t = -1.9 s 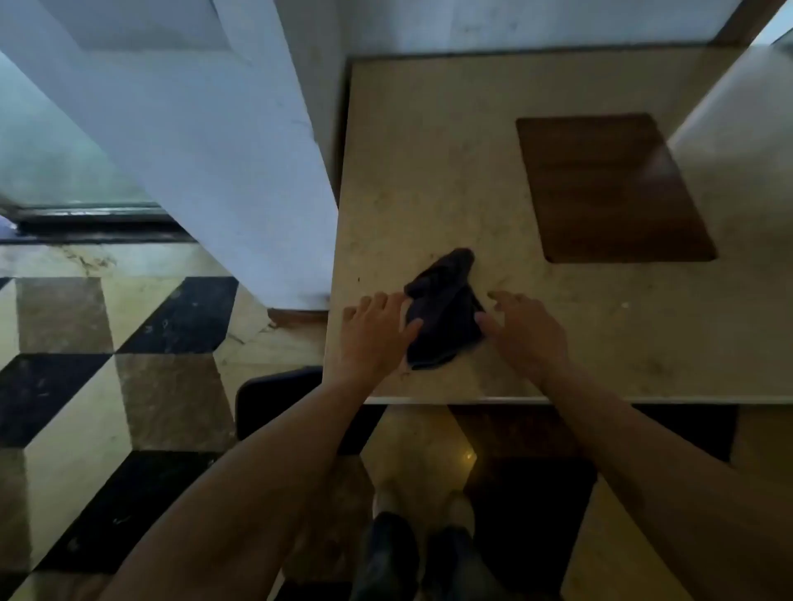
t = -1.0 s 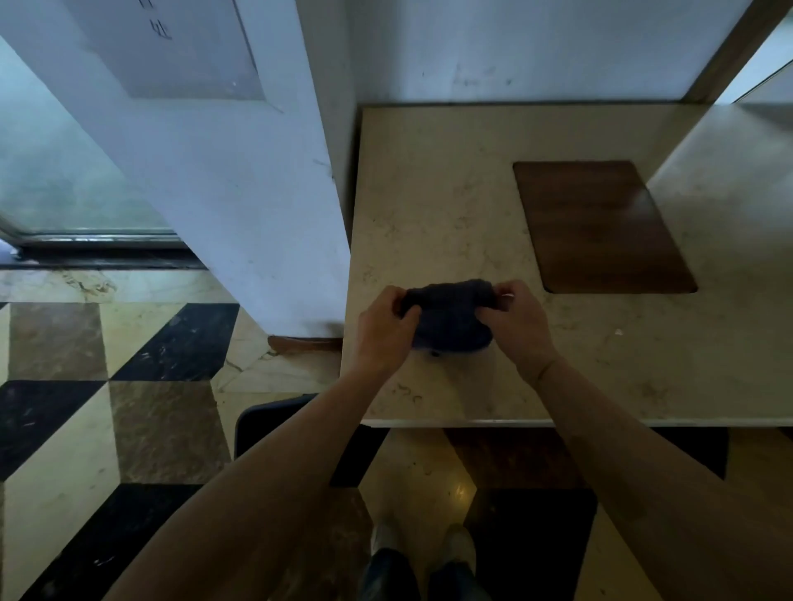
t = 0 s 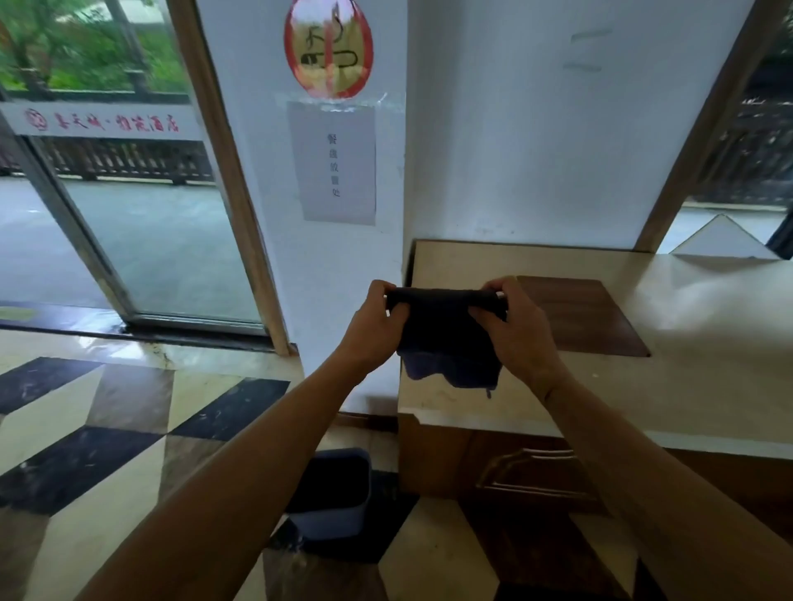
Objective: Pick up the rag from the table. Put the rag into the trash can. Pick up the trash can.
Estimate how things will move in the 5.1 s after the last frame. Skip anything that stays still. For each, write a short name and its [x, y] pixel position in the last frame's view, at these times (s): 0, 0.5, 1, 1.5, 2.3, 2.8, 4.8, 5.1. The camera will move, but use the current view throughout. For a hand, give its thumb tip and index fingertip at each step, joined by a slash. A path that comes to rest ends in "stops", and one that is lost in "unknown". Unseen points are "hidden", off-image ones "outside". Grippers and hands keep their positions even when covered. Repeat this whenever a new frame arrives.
dark blue rag: [447, 335] [325, 376] [240, 385] [290, 442] [315, 526] [300, 543] hidden [351, 570]
gray plastic trash can: [331, 493] [331, 493] [331, 493] [331, 493] [331, 493] [331, 493] [303, 549] [304, 551]
left hand: [398, 303]/[397, 297] [262, 335]/[264, 324] [185, 354]/[191, 339] [255, 425]/[257, 414] [290, 511]/[289, 502] [289, 534]/[303, 529] [280, 525]/[273, 523] [284, 534]/[281, 531]
right hand: [472, 305]/[477, 295] [357, 334]/[360, 318] [267, 352]/[276, 337] [308, 422]/[313, 411] [327, 512]/[330, 505] [295, 552]/[293, 543] unknown

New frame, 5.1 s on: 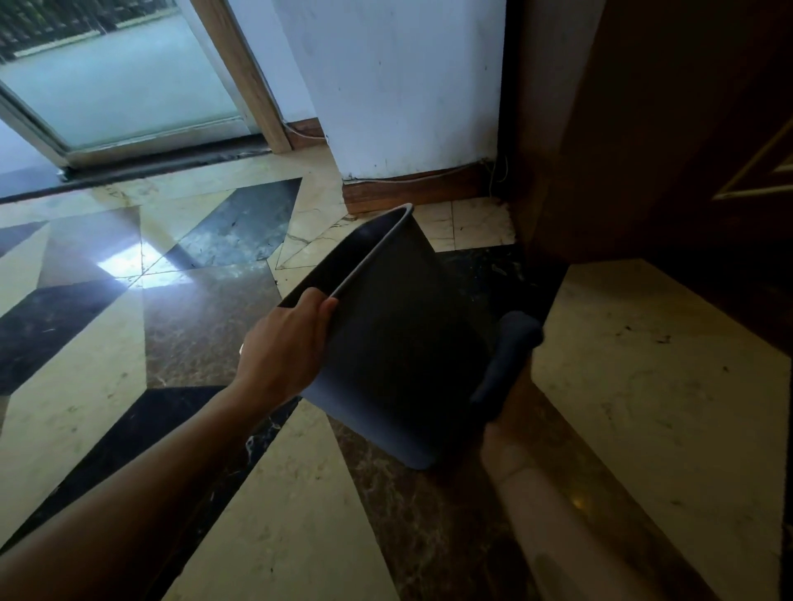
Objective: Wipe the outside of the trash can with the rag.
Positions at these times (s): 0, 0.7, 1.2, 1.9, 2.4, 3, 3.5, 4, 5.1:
dark blue rag: [506, 363] [421, 341] [449, 349] [451, 329] [468, 355] [505, 345] [493, 353] [453, 334] [476, 355]
gray plastic trash can: [390, 341] [366, 356] [365, 357] [370, 355] [356, 356] [365, 365] [355, 356] [354, 366] [369, 353]
left hand: [332, 299]/[325, 306] [314, 311]/[314, 334] [308, 309]/[314, 336] [298, 314]/[306, 338] [322, 250]/[328, 269] [346, 223]/[350, 249] [251, 286]/[277, 310] [262, 315]/[281, 350] [293, 317]/[308, 348]
right hand: [472, 377]/[500, 340] [359, 324]/[386, 284] [445, 340]/[468, 329] [440, 316]/[454, 306] [469, 348]/[483, 343] [514, 343]/[524, 340] [500, 359]/[503, 344] [448, 316]/[438, 314] [426, 338]/[432, 323]

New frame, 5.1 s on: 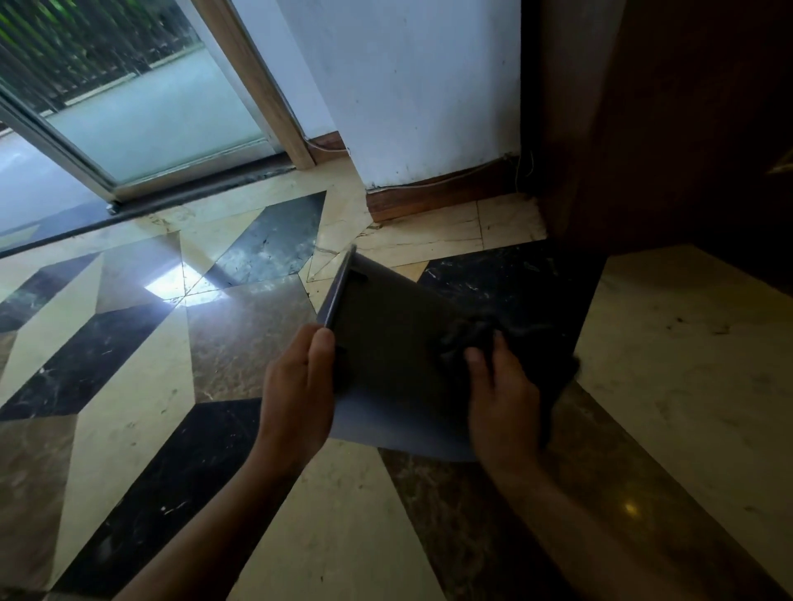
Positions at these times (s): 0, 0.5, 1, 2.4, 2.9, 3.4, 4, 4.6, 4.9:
dark blue rag: [514, 359] [469, 331] [498, 370] [461, 375] [423, 353] [528, 389] [434, 332] [532, 342] [555, 359]
gray plastic trash can: [403, 359] [391, 365] [377, 358] [425, 373] [435, 364] [436, 370] [424, 400] [423, 367] [437, 361]
left hand: [329, 331]/[346, 361] [305, 339]/[319, 367] [341, 232]/[327, 270] [345, 350]/[359, 375] [347, 378]/[370, 402] [351, 377]/[369, 404] [341, 410]/[356, 433] [392, 237]/[385, 258] [405, 231]/[403, 240]
right hand: [462, 344]/[467, 328] [463, 319]/[460, 316] [498, 376]/[510, 355] [459, 379]/[457, 353] [407, 358]/[415, 320] [511, 399]/[520, 383] [437, 324]/[442, 306] [543, 337]/[548, 338] [568, 349]/[563, 356]

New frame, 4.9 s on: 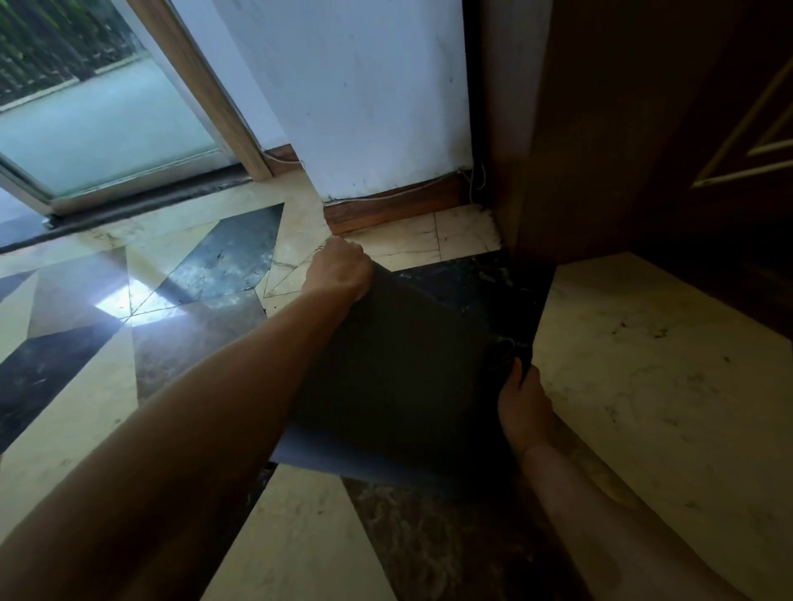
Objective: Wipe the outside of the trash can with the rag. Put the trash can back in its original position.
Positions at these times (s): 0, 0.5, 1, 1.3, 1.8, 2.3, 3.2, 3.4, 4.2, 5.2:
dark blue rag: [508, 369] [511, 364] [518, 358] [317, 324] [478, 324] [376, 345] [550, 356] [493, 293] [557, 271] [486, 197]
gray plastic trash can: [390, 378] [379, 338] [389, 362] [429, 359] [376, 366] [394, 373] [381, 368] [384, 352] [428, 340] [393, 267]
left hand: [353, 247]/[352, 256] [299, 321]/[298, 330] [308, 298]/[333, 316] [324, 337]/[354, 343] [288, 328]/[322, 353] [329, 373]/[361, 391] [342, 311]/[364, 341] [400, 267]/[413, 308] [298, 352]/[311, 355] [292, 262]/[307, 249]
right hand: [519, 359]/[516, 366] [524, 353]/[521, 355] [534, 349]/[522, 352] [349, 322]/[345, 288] [488, 320]/[475, 330] [393, 342]/[390, 308] [536, 324]/[550, 354] [456, 239]/[468, 253] [522, 257]/[530, 256] [472, 204]/[477, 203]

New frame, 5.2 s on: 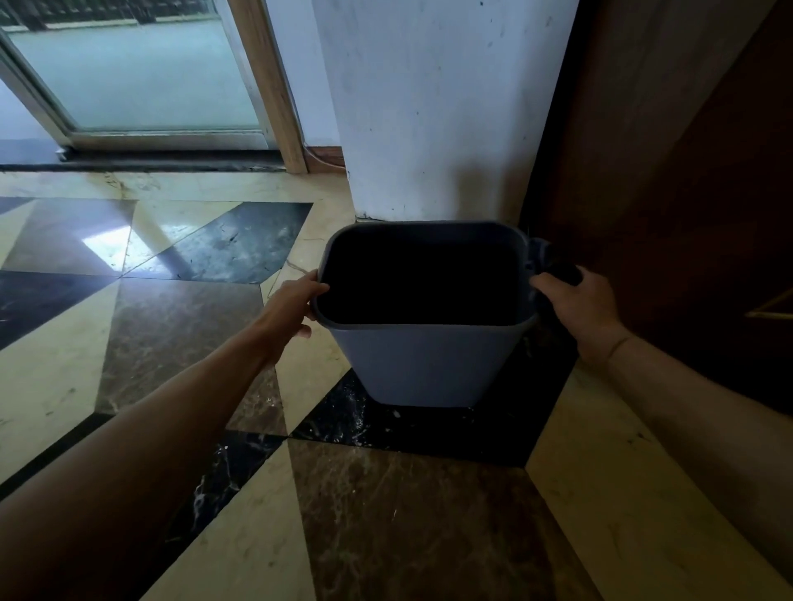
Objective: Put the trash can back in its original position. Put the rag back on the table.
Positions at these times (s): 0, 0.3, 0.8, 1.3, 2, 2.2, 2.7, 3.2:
dark blue rag: [549, 275] [556, 279] [564, 142] hidden hidden hidden hidden hidden
gray plastic trash can: [425, 316] [426, 314] [425, 297] stops
left hand: [324, 287]/[343, 277] [326, 271]/[326, 267] [614, 142]/[547, 133] unknown
right hand: [532, 278]/[537, 278] [537, 275]/[546, 273] [594, 28]/[565, 65] unknown

